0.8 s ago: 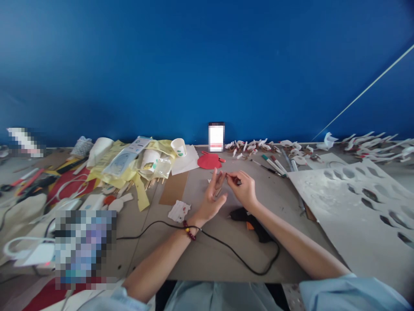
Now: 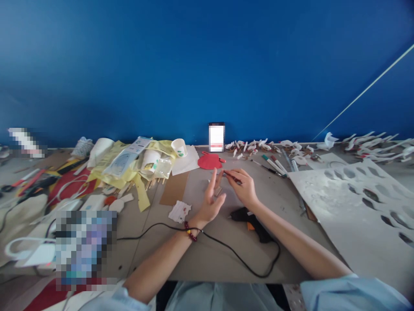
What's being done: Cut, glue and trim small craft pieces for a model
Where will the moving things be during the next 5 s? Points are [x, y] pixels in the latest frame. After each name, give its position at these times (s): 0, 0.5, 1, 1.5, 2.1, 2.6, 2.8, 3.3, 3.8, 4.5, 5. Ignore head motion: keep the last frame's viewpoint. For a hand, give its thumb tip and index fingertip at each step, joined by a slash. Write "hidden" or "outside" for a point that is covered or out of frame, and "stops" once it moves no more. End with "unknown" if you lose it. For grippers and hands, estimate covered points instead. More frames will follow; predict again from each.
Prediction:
thin red paper strip: [231, 176] [223, 179] [222, 179] [220, 179] [219, 180] [220, 181] [220, 181] [218, 180] [218, 180] [212, 181] [213, 183]
left hand: [226, 193]/[216, 170] [219, 182]/[219, 178] [217, 181]/[219, 179] [218, 182]/[217, 182] [217, 182]/[216, 182] [216, 182]/[216, 183] [216, 182]/[216, 183] [218, 182]/[219, 179] [219, 182]/[219, 181] stops
right hand: [228, 176]/[223, 172] [225, 180]/[219, 178] [225, 180]/[218, 178] [223, 181]/[219, 179] [224, 181]/[220, 181] [223, 182]/[219, 182] [224, 182]/[219, 182] [223, 181]/[218, 179] [224, 180]/[219, 179] [235, 192]/[236, 192] [255, 230]/[264, 232]

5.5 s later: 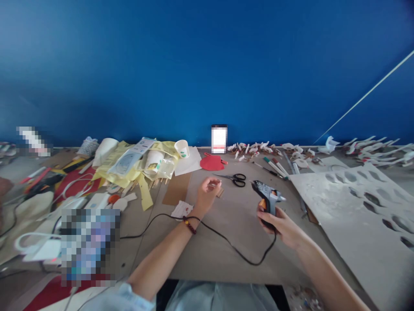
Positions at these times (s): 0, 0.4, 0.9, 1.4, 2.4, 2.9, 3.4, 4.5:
black hot glue gun: [267, 197] [248, 188] [246, 192] [246, 192] [247, 192] [246, 192] [246, 192] [246, 195]
right hand: [256, 211]/[260, 212] [240, 194]/[238, 192] [240, 196]/[239, 201] [239, 196]/[241, 204] [239, 197]/[243, 207] [238, 197]/[243, 208] [239, 197]/[243, 206] [246, 190]/[250, 206]

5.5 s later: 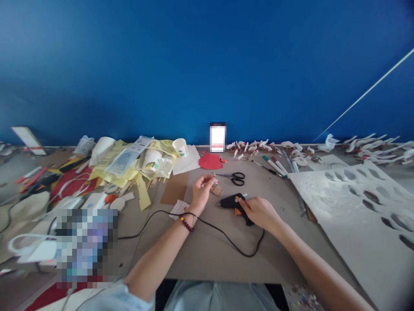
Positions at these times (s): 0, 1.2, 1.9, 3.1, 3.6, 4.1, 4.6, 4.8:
black hot glue gun: [239, 205] [244, 195] [243, 193] [243, 192] [243, 192] [244, 190] stops
thin red paper strip: [210, 178] [222, 184] [223, 184] [222, 184] [222, 184] [219, 181] [223, 185] [224, 187]
left hand: [215, 178]/[213, 178] [225, 186]/[224, 185] [226, 187]/[223, 185] [225, 187]/[223, 185] [226, 187]/[224, 185] [223, 183]/[220, 182] [224, 187]/[225, 187] [226, 188]/[227, 190]
right hand: [239, 199]/[247, 212] [244, 193]/[244, 206] [243, 194]/[243, 204] [243, 195]/[243, 204] [242, 195]/[243, 204] [244, 193]/[244, 203] stops

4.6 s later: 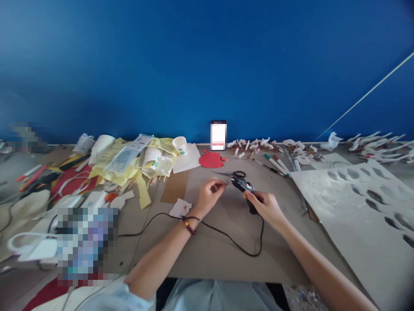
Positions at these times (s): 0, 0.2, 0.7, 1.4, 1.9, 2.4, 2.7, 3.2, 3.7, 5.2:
black hot glue gun: [246, 189] [247, 189] [242, 200] [239, 204] stops
thin red paper strip: [224, 184] [225, 186] [210, 176] [210, 175] [206, 174] [208, 174] [209, 176] [212, 177] [213, 177] [217, 174]
small white bird model: hidden hidden [216, 180] [216, 180] [214, 178] [222, 170] [220, 172] [219, 174] [219, 174] [223, 172]
left hand: [225, 185]/[226, 186] [227, 187]/[228, 188] [214, 176]/[213, 176] [214, 175]/[213, 174] [209, 174]/[209, 173] [210, 175]/[210, 174] [212, 177]/[212, 175] [215, 179]/[214, 177] [215, 179]/[215, 177] [216, 182]/[218, 176]
right hand: [246, 191]/[245, 201] [247, 190]/[246, 200] [241, 201]/[248, 211] [238, 197]/[247, 205] [215, 179]/[212, 177] [220, 172]/[220, 170] [221, 172]/[220, 171] [219, 176]/[220, 175] [219, 177]/[221, 176] [222, 173]/[220, 171]

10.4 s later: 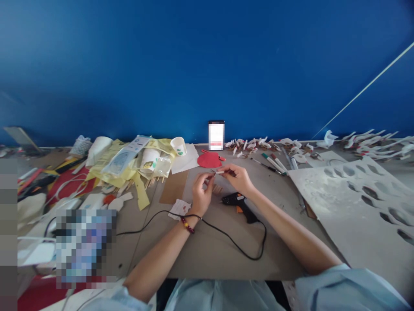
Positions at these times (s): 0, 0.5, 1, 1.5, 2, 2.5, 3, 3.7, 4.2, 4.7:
small white bird model: [220, 172] [220, 172] [220, 173] [219, 174] [220, 171] [224, 168] [225, 166] [235, 158] [256, 145] [250, 147]
left hand: [213, 178]/[215, 176] [213, 178]/[215, 176] [212, 178]/[216, 176] [212, 179]/[216, 176] [213, 178]/[215, 175] [210, 178]/[208, 182] [211, 181]/[211, 180] [220, 185]/[217, 188] [215, 184]/[212, 188] [212, 177]/[210, 178]
right hand: [220, 172]/[218, 172] [221, 173]/[218, 172] [221, 173]/[218, 172] [221, 175]/[217, 173] [221, 173]/[219, 172] [223, 170]/[223, 170] [226, 169]/[225, 169] [238, 158]/[234, 162] [258, 145]/[246, 150] [251, 149]/[255, 150]

